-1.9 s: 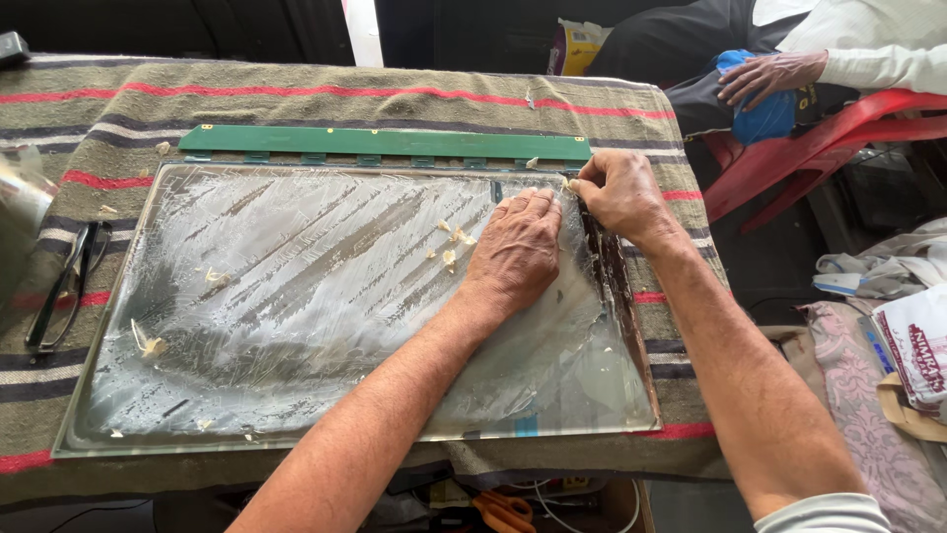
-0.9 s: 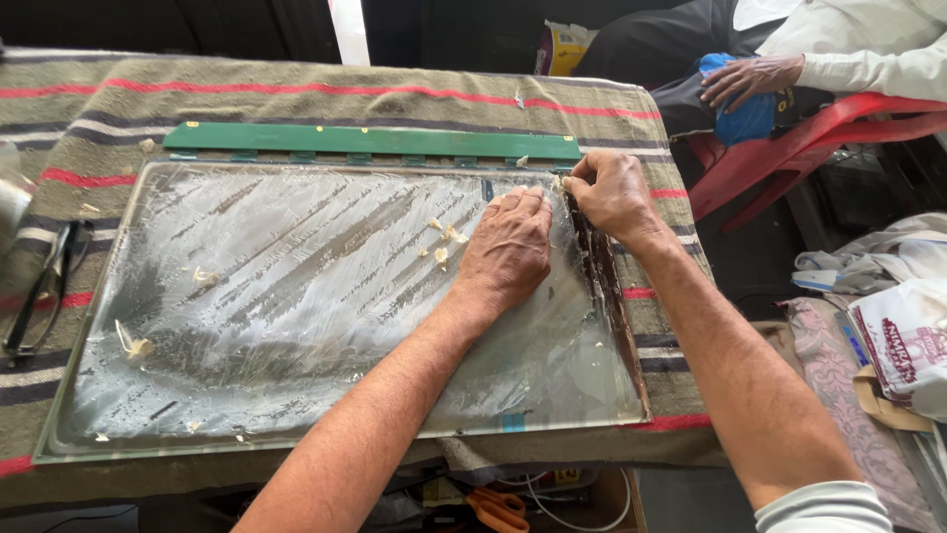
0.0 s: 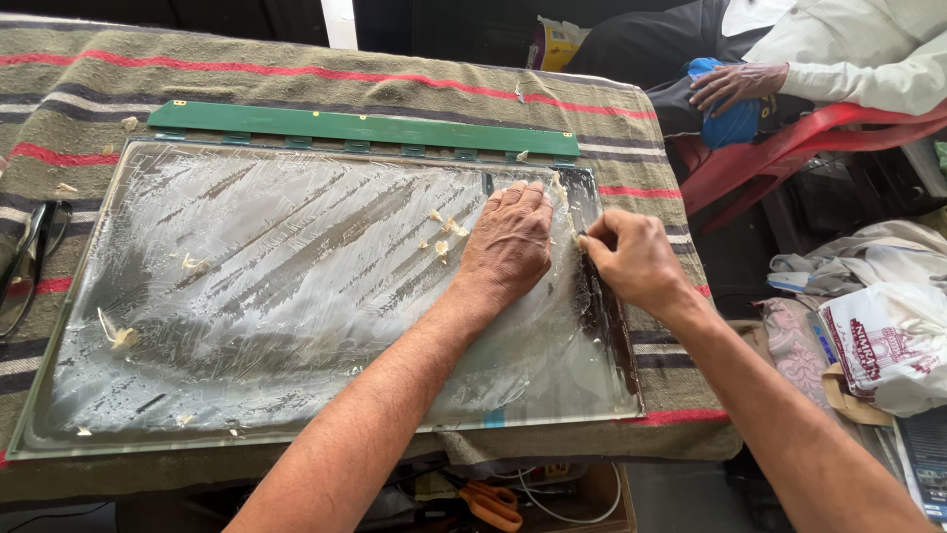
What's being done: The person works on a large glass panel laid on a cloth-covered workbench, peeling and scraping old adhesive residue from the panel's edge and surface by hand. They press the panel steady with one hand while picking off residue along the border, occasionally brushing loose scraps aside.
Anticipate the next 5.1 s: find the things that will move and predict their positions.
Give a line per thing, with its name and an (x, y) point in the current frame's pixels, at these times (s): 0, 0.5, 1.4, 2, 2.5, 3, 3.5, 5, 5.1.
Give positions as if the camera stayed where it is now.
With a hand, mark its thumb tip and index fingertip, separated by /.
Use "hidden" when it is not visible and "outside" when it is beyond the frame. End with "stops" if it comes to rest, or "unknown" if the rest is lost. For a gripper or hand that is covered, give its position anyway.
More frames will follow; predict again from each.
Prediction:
small metal razor blade: (579, 238) (565, 177) (568, 215) (580, 257) (587, 290) (602, 265) (558, 174) (587, 281) (587, 291)
right hand: (583, 238)/(591, 239) (565, 172)/(572, 176) (572, 212)/(581, 213) (582, 256)/(591, 258) (591, 292)/(598, 295) (601, 263)/(605, 270) (552, 162)/(564, 166) (589, 281)/(597, 283) (591, 292)/(598, 295)

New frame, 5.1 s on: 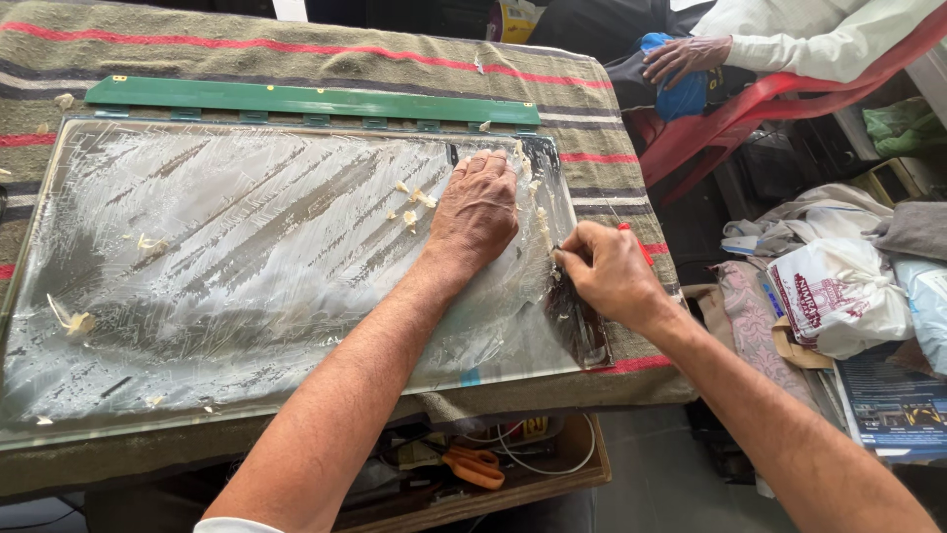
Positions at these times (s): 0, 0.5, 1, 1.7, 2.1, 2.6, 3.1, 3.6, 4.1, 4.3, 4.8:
small metal razor blade: (555, 253) (578, 249) (565, 232) (569, 215) (540, 148) (532, 151) (519, 145) (519, 145) (521, 147) (521, 152) (526, 178)
left hand: (502, 191)/(505, 170) (503, 192)/(513, 156) (501, 143)/(532, 130) (508, 140)/(515, 143) (501, 142)/(514, 140) (503, 147)/(498, 150) (502, 178)/(493, 175) (491, 174)/(493, 173) (498, 171)/(503, 166) (500, 173)/(500, 171) (504, 175)/(498, 174)
right hand: (558, 254)/(565, 257) (573, 256)/(575, 246) (571, 244)/(558, 220) (567, 216)/(563, 218) (538, 141)/(538, 151) (525, 141)/(531, 149) (516, 141)/(530, 144) (515, 141)/(529, 140) (519, 145)/(531, 146) (518, 150)/(532, 150) (524, 177)/(537, 179)

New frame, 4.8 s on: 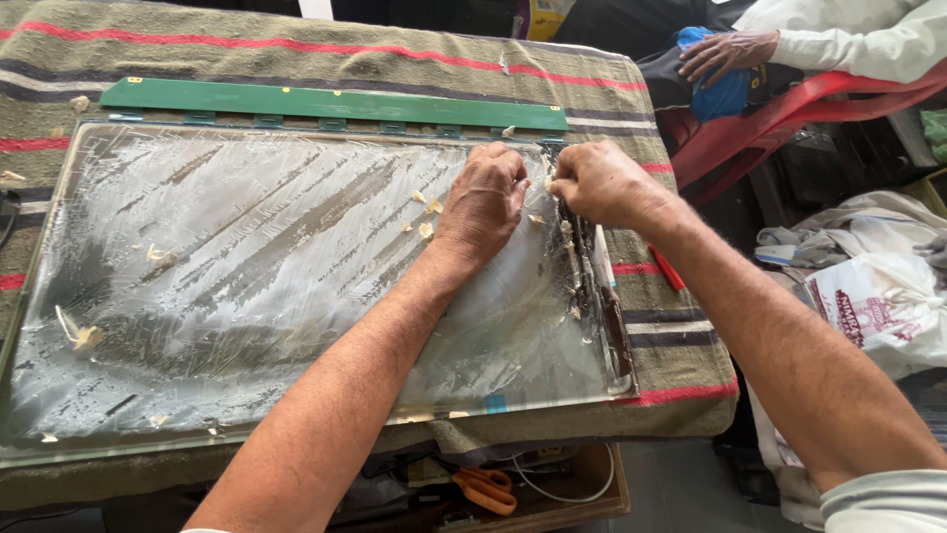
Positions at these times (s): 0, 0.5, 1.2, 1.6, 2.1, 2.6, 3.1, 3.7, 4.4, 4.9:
small metal razor blade: (550, 187) (565, 208) (558, 181) (552, 146) (545, 147) (546, 155) (552, 180) (565, 202) (575, 185) (576, 183)
left hand: (528, 184)/(521, 183) (534, 178)/(519, 181) (546, 196)/(536, 196) (534, 182)/(536, 180) (545, 185)/(529, 187) (526, 181)/(531, 166) (527, 181)/(530, 167) (543, 151)/(554, 138) (536, 149)/(547, 146) (519, 166)/(527, 162)
right hand: (549, 186)/(563, 187) (566, 208)/(578, 212) (561, 180)/(561, 185) (548, 143)/(552, 138) (531, 144)/(539, 145) (535, 153)/(545, 151) (547, 176)/(555, 173) (564, 200)/(568, 201) (574, 182)/(574, 191) (574, 180)/(574, 188)

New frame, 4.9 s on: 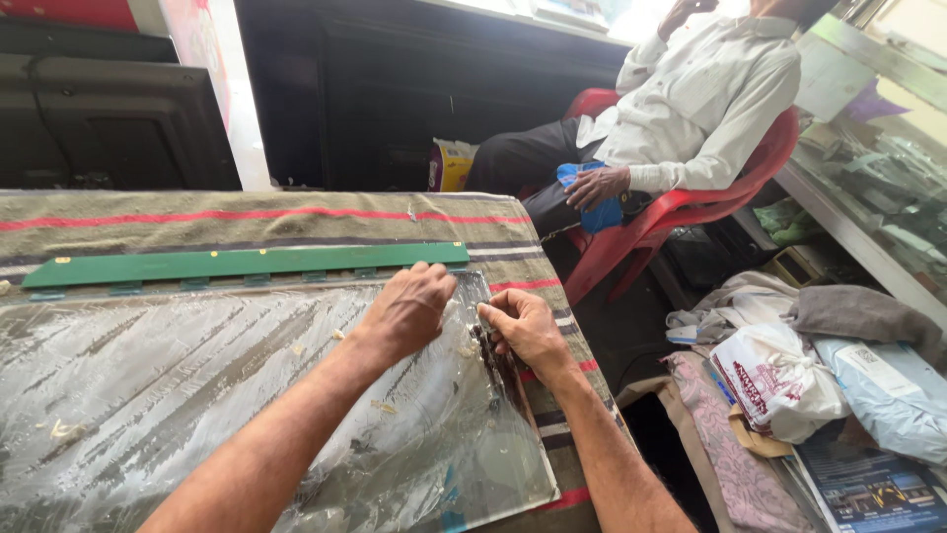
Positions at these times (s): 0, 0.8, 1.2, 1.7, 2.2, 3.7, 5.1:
small metal razor blade: (482, 308) (483, 308) (479, 311) (484, 312) (489, 318) (480, 332) (490, 368)
left hand: (432, 298)/(439, 295) (399, 339)/(401, 336) (393, 340)/(387, 342) (395, 348)/(390, 347) (456, 352)/(451, 340) (367, 382)/(368, 377) (449, 448)/(423, 411)
right hand: (480, 306)/(482, 312) (479, 318)/(478, 301) (478, 320)/(480, 314) (488, 313)/(483, 301) (489, 318)/(489, 310) (479, 331)/(487, 329) (489, 366)/(498, 365)

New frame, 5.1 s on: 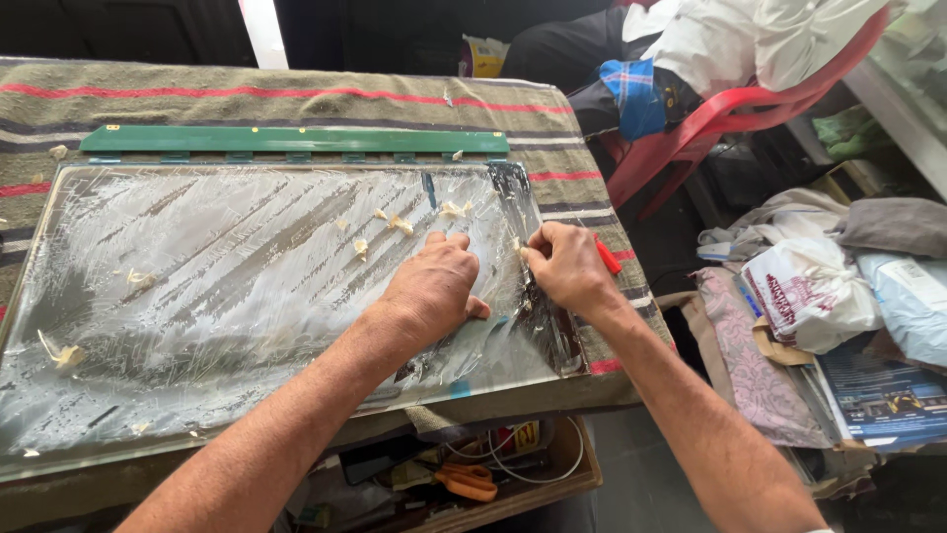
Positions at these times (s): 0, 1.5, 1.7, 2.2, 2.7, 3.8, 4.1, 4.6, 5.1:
left hand: (484, 320)/(459, 287) (464, 262)/(454, 267) (459, 263)/(451, 265) (445, 262)/(460, 261) (442, 274)/(455, 271) (451, 274)/(459, 269) (474, 254)/(465, 262) (499, 247)/(507, 225) (494, 253)/(522, 234)

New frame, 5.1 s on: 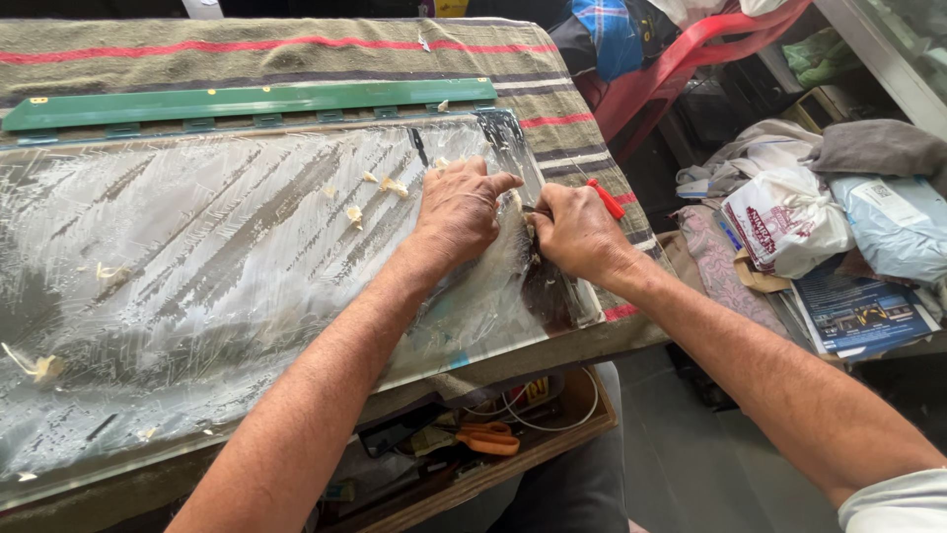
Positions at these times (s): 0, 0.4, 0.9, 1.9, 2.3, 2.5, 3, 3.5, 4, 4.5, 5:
small metal razor blade: (528, 215) (535, 213) (537, 206) (536, 222) (537, 232) (539, 236) (532, 268) (521, 170) (517, 221) (491, 122) (488, 128)
left hand: (492, 206)/(519, 184) (507, 204)/(528, 196) (520, 205)/(517, 202) (491, 224)/(475, 216) (499, 255)/(487, 226) (499, 256)/(487, 227) (501, 255)/(486, 230) (478, 224)/(476, 216) (484, 216)/(472, 208) (467, 211)/(475, 204) (483, 209)/(471, 210)
right hand: (530, 215)/(540, 215) (538, 216)/(551, 225) (540, 207)/(556, 217) (535, 222)/(551, 229) (535, 233)/(551, 241) (537, 237)/(552, 243) (536, 256)/(551, 267) (517, 167)/(533, 175) (524, 214)/(537, 216) (484, 115)/(499, 118) (484, 123)/(497, 122)

